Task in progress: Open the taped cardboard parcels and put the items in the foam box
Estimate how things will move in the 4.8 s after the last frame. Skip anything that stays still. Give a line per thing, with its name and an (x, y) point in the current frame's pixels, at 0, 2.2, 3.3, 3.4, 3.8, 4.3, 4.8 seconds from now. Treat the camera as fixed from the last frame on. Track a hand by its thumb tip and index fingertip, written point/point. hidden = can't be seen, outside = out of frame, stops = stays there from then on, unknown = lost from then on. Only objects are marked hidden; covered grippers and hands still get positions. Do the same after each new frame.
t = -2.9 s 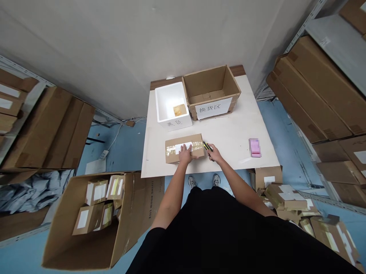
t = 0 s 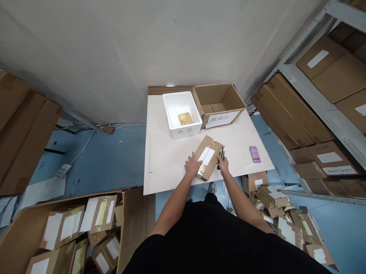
brown taped cardboard box: (208, 157) (192, 154) (198, 156) (198, 156) (198, 155) stops
yellow and black utility knife: (221, 156) (199, 160) (192, 144) (193, 144) (196, 146) (209, 158) (223, 160)
left hand: (200, 160)/(192, 152) (185, 158)/(180, 146) (198, 165)/(192, 146) stops
right hand: (217, 154)/(218, 157) (196, 160)/(197, 162) (194, 147)/(191, 140) (195, 148)/(192, 141) (198, 153)/(195, 144) (210, 165)/(209, 160) (225, 165)/(222, 158)

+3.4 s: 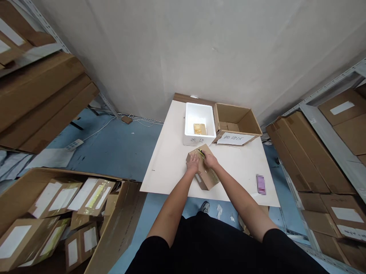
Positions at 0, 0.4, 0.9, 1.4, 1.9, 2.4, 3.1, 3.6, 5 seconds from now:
brown taped cardboard box: (204, 167) (204, 166) (205, 165) (207, 165) (208, 168) (205, 169) (206, 167) (206, 167) (212, 167)
yellow and black utility knife: (202, 155) (205, 157) (214, 173) (228, 180) (228, 162) (227, 166) (228, 173) (229, 177) (227, 153)
left hand: (201, 176)/(200, 156) (202, 176)/(200, 156) (202, 175)/(200, 156) (203, 174)/(199, 156) (210, 178)/(197, 166) (213, 184)/(214, 168) (216, 181)/(213, 167) (215, 181)/(214, 166) (203, 179)/(203, 171)
right hand: (203, 158)/(202, 151) (205, 165)/(204, 155) (214, 180)/(214, 175) (229, 185)/(227, 177) (221, 168)/(228, 160) (228, 165)/(229, 161) (230, 175)/(227, 168) (232, 180)/(229, 173) (219, 154)/(229, 151)

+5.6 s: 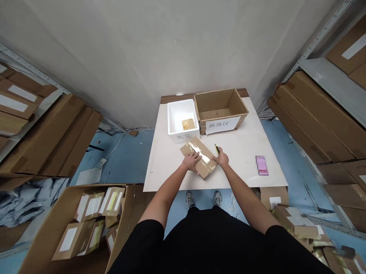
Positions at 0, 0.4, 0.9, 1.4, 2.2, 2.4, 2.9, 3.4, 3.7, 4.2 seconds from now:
brown taped cardboard box: (199, 157) (204, 157) (204, 157) (204, 157) (204, 156) (205, 157) (184, 161) (186, 162) stops
yellow and black utility knife: (218, 151) (228, 152) (228, 158) (230, 163) (236, 164) stops
left hand: (200, 174)/(202, 156) (217, 170)/(206, 156) (218, 168)/(205, 155) (218, 168)/(205, 155) (217, 168)/(205, 155) (215, 169)/(206, 156) (188, 164)/(184, 159) (184, 161)/(179, 154) (175, 155)/(177, 159) (168, 160)/(168, 156)
right hand: (211, 157)/(218, 147) (228, 152)/(229, 148) (229, 160)/(227, 155) (231, 165)/(229, 160) (238, 164)/(239, 162) (219, 163)/(222, 159) (198, 156)/(199, 152) (193, 159)/(206, 151) (193, 159)/(202, 151) (197, 159)/(200, 153)

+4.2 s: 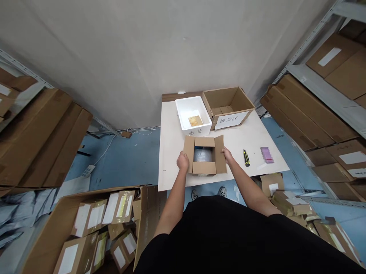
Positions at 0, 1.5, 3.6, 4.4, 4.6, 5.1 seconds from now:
brown taped cardboard box: (204, 156) (203, 154) (176, 156) stops
small blue book: (202, 155) (200, 157) (218, 154) stops
translucent plastic wrapper: (202, 156) (201, 160) (218, 158) (203, 163) (200, 164) (200, 164)
left hand: (186, 155)/(184, 152) (198, 176)/(197, 176) (213, 166)/(214, 160) unknown
right hand: (215, 151)/(215, 146) (201, 155)/(200, 145) (224, 156)/(229, 151) (223, 158)/(225, 153) (237, 153)/(241, 149) (226, 167)/(223, 157)

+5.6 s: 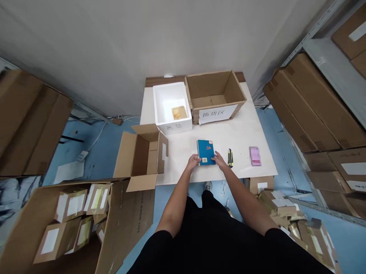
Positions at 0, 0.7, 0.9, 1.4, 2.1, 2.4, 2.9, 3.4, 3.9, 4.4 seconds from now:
small blue book: (206, 152) (199, 132) (200, 132) (204, 129) (205, 121) (207, 125) (189, 119) (176, 111) stops
translucent plastic wrapper: (176, 164) hidden hidden hidden hidden hidden hidden hidden hidden (198, 159)
left hand: (203, 158)/(200, 156) (208, 151)/(199, 132) (197, 153)/(193, 133) (193, 149)/(187, 129) (201, 144)/(192, 120) (199, 148)/(193, 124) (177, 132)/(173, 116) (159, 110)/(153, 100) (182, 150)/(180, 142) (201, 173)/(200, 163)
right hand: (210, 157)/(213, 151) (209, 155)/(206, 137) (214, 145)/(215, 127) (221, 149)/(219, 129) (220, 138)/(223, 117) (227, 143)/(224, 124) (201, 126)/(199, 114) (186, 106)/(188, 101) (209, 147)/(209, 140) (199, 166)/(200, 162)

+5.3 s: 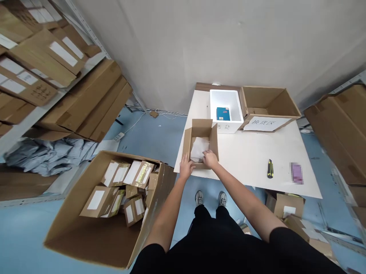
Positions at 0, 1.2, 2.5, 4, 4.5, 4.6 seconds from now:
brown taped cardboard box: (201, 145) outside hidden hidden hidden hidden
translucent plastic wrapper: (200, 149) outside hidden hidden hidden hidden
small parcel with yellow tape: (143, 174) (143, 174) (143, 174) (138, 178) (121, 168) (128, 161)
left hand: (196, 168)/(195, 164) outside (191, 162)/(189, 154) (139, 189)/(133, 184) (120, 184)/(109, 174) (125, 178)/(115, 167)
right hand: (203, 160)/(202, 156) outside (202, 158)/(199, 148) unknown

